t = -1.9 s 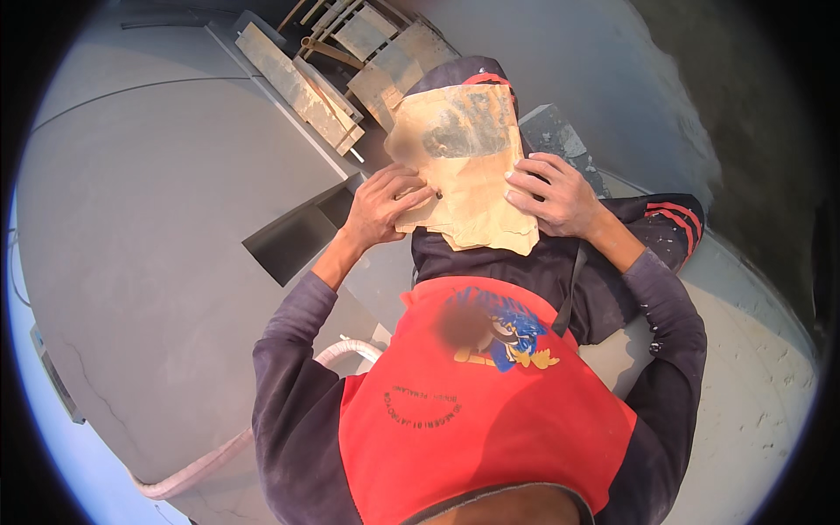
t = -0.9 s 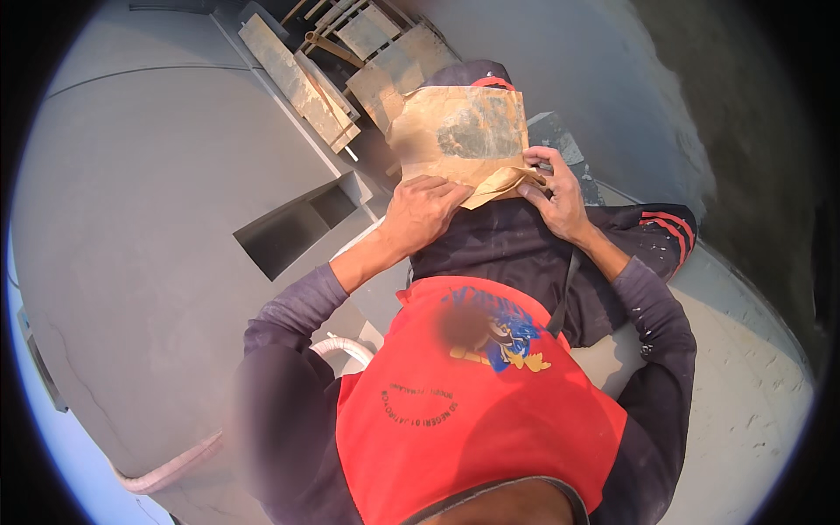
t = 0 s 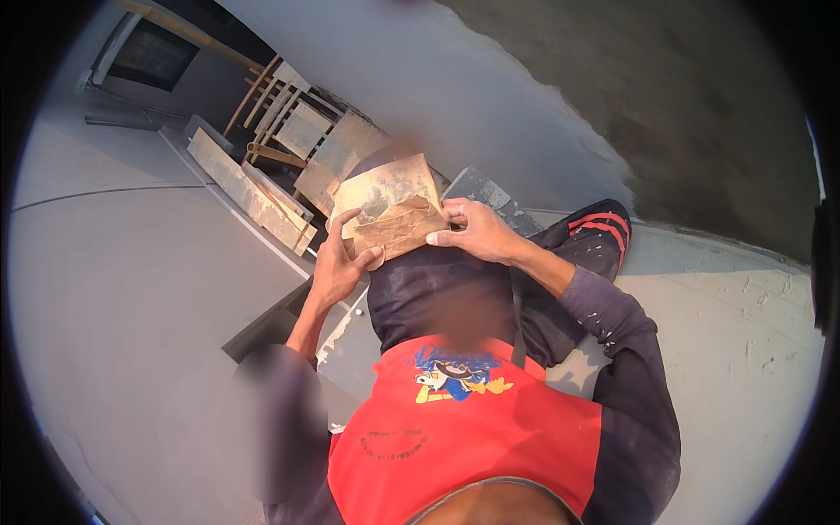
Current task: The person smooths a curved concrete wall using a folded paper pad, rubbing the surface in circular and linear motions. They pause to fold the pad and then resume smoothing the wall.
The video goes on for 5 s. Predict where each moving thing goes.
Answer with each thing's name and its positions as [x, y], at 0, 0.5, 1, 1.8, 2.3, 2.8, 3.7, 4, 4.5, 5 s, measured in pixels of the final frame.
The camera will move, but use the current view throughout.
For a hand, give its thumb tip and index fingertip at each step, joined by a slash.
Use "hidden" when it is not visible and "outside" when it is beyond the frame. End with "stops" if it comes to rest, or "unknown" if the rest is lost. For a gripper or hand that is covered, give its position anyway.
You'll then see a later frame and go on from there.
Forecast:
brown folded paper pad: [391, 207] [405, 149] [383, 143] [405, 156] [429, 243] [407, 235] [397, 253] stops
left hand: [382, 248]/[360, 213] [381, 248]/[349, 224] [381, 185]/[377, 168] [381, 177]/[371, 159] [402, 244]/[400, 211] [369, 272]/[350, 202] [386, 218]/[381, 152] [378, 214]/[382, 193] [386, 216]/[394, 206] [365, 237]/[386, 221]
right hand: [433, 232]/[442, 228] [455, 183]/[463, 173] [431, 206]/[445, 178] [432, 211]/[432, 190] [453, 204]/[432, 183] [443, 210]/[434, 184] [439, 208]/[427, 190] [454, 210]/[440, 196] [451, 210]/[437, 204] [448, 224]/[436, 218]

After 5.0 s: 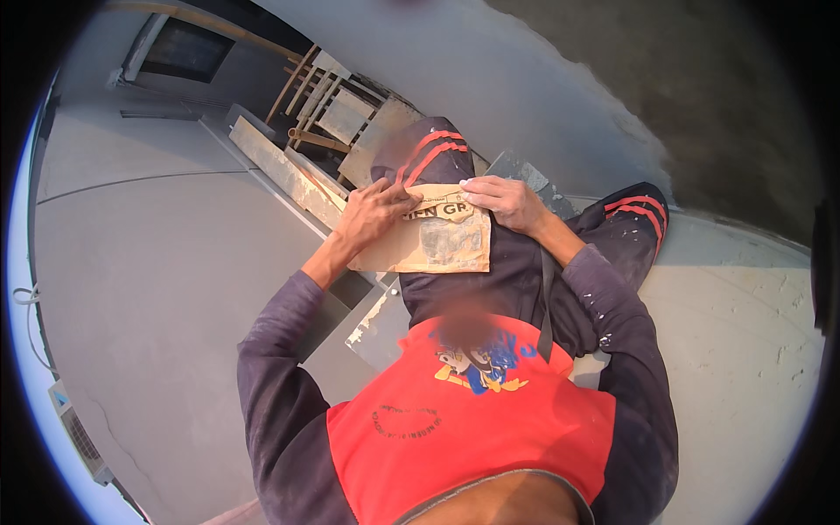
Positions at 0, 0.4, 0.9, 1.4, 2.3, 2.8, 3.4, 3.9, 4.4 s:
left hand: [398, 214]/[419, 198] [400, 213]/[424, 197] [398, 254]/[351, 234] [399, 225]/[375, 203] [408, 204]/[355, 194] [407, 209]/[400, 199] [396, 207]/[395, 197] [392, 208]/[388, 192] [392, 208]/[388, 192]
right hand: [481, 202]/[469, 195] [472, 194]/[466, 186] [487, 210]/[486, 197] [455, 190]/[453, 185] [453, 203]/[450, 175] [450, 191]/[457, 157] [475, 166]/[472, 137] [465, 194]/[458, 167] [439, 227]/[424, 199]

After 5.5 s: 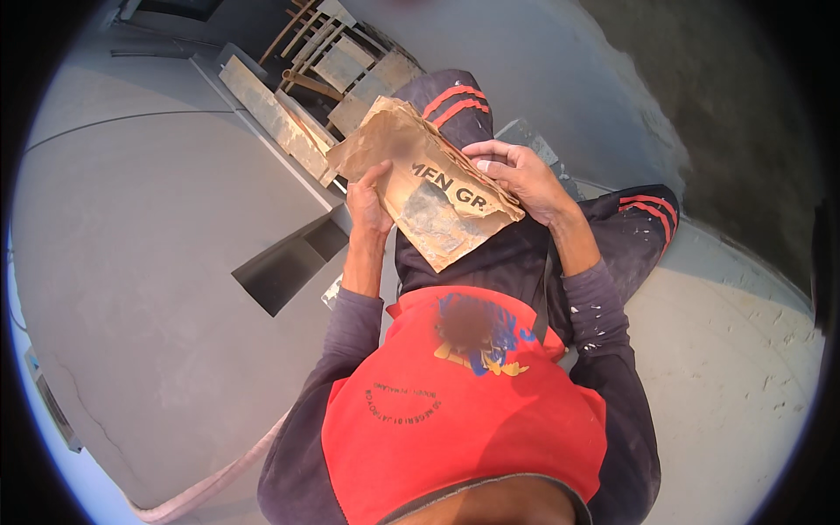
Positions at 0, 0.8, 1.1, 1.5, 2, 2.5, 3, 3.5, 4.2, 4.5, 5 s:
brown folded paper pad: [427, 184] [422, 177] [418, 178] [428, 181] [437, 183] [433, 181] [440, 194] [448, 202] [450, 206] [452, 210] [458, 223]
left hand: [382, 163]/[387, 150] [394, 156]/[392, 140] [394, 157]/[391, 141] [398, 157]/[397, 139] [409, 154]/[409, 137] [400, 156]/[401, 134] [409, 161]/[414, 148] [438, 192]/[439, 169] [437, 193]/[433, 174] [424, 186]/[433, 173] [475, 198]/[466, 198]
right hand: [479, 165]/[464, 157] [472, 189]/[443, 141] [459, 186]/[443, 141] [465, 124]/[457, 132] [474, 130]/[475, 129] [477, 152]/[466, 143] [452, 171]/[456, 136] [467, 160]/[472, 154] [470, 167]/[472, 164] [472, 170]/[476, 168] [473, 182]/[459, 168]

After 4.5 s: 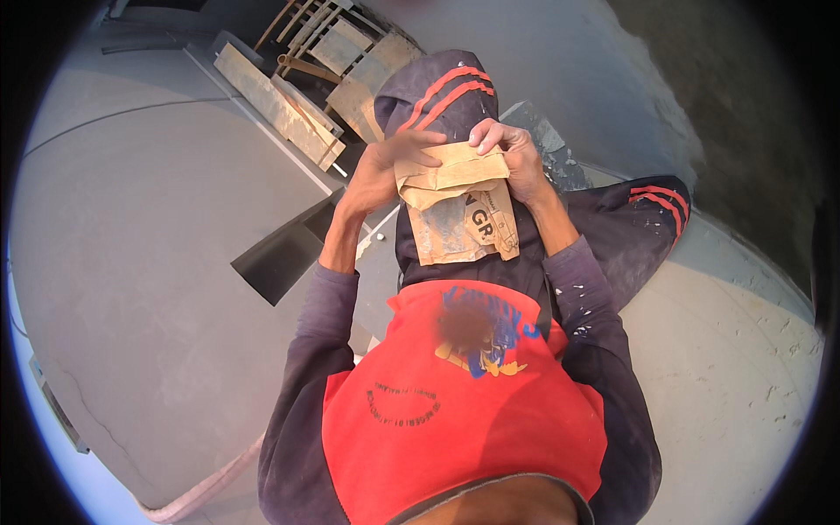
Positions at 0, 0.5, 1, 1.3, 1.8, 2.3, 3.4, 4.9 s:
brown folded paper pad: [457, 199] [464, 215] [458, 184] [457, 187] [447, 189] [440, 205] [431, 221] [566, 102]
left hand: [428, 174]/[437, 161] [483, 189]/[472, 187] [455, 139]/[458, 148] [459, 143]/[457, 133] [449, 136]/[442, 126] [422, 146]/[424, 139] [423, 165]/[414, 130] [529, 144]/[480, 65]
right hand: [478, 156]/[483, 156] [480, 172]/[466, 157] [492, 147]/[483, 132] [479, 147]/[481, 145] [486, 152]/[482, 151] [478, 176]/[467, 163] [436, 186]/[444, 169] [598, 131]/[575, 106]

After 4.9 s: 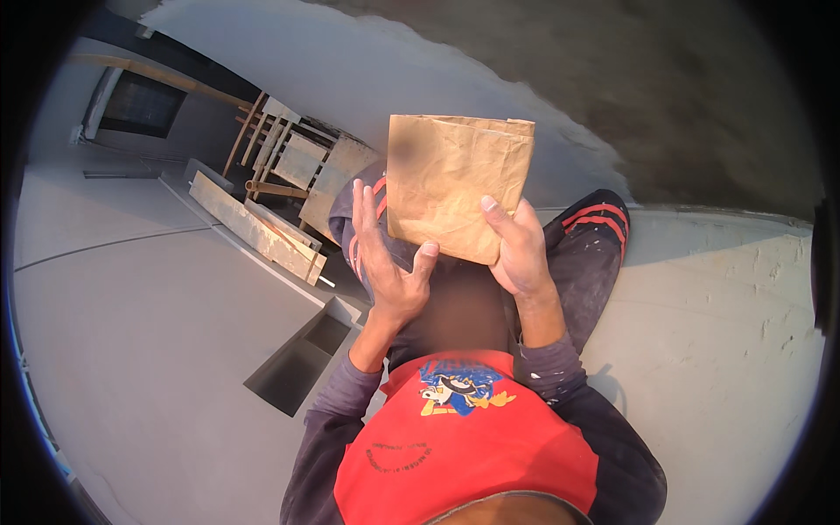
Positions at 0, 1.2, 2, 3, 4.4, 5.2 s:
brown folded paper pad: [458, 184] [416, 192] [496, 188] [501, 157] [443, 176] [434, 204]
left hand: [430, 235]/[376, 188] [350, 191]/[376, 187] [455, 125]/[472, 138] [460, 210]/[483, 172] [428, 181]/[419, 159] [376, 191]/[411, 148]
right hand: [489, 196]/[470, 182] [443, 227]/[457, 179] [477, 230]/[470, 201] [544, 163]/[493, 146] [460, 218]/[425, 169] [433, 165]/[435, 154]

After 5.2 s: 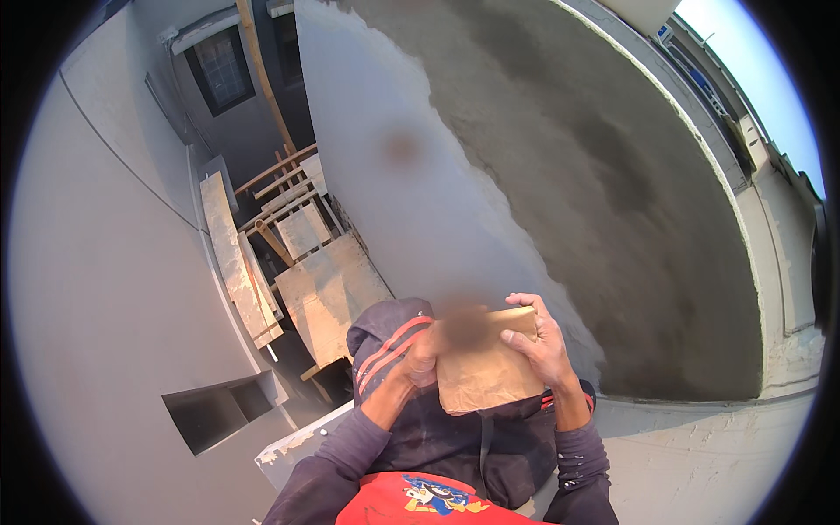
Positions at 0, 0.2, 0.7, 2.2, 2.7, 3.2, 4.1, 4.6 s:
brown folded paper pad: [487, 360] [504, 347] [471, 95] [507, 58] [434, 19] [537, 67] [557, 111] [609, 148]
left hand: [458, 334]/[479, 309] [471, 314]/[489, 297] [464, 71]/[430, 60] [524, 39]/[481, 21] outside/[411, 2] [529, 29]/[493, 7] [579, 110]/[541, 75] [640, 181]/[617, 124]
right hand: [503, 334]/[500, 323] [540, 323]/[563, 292] [756, 206]/[742, 192] [740, 239]/[736, 212] [741, 241]/[734, 219] [743, 243]/[736, 221] [743, 247]/[738, 223] [741, 239]/[735, 218]

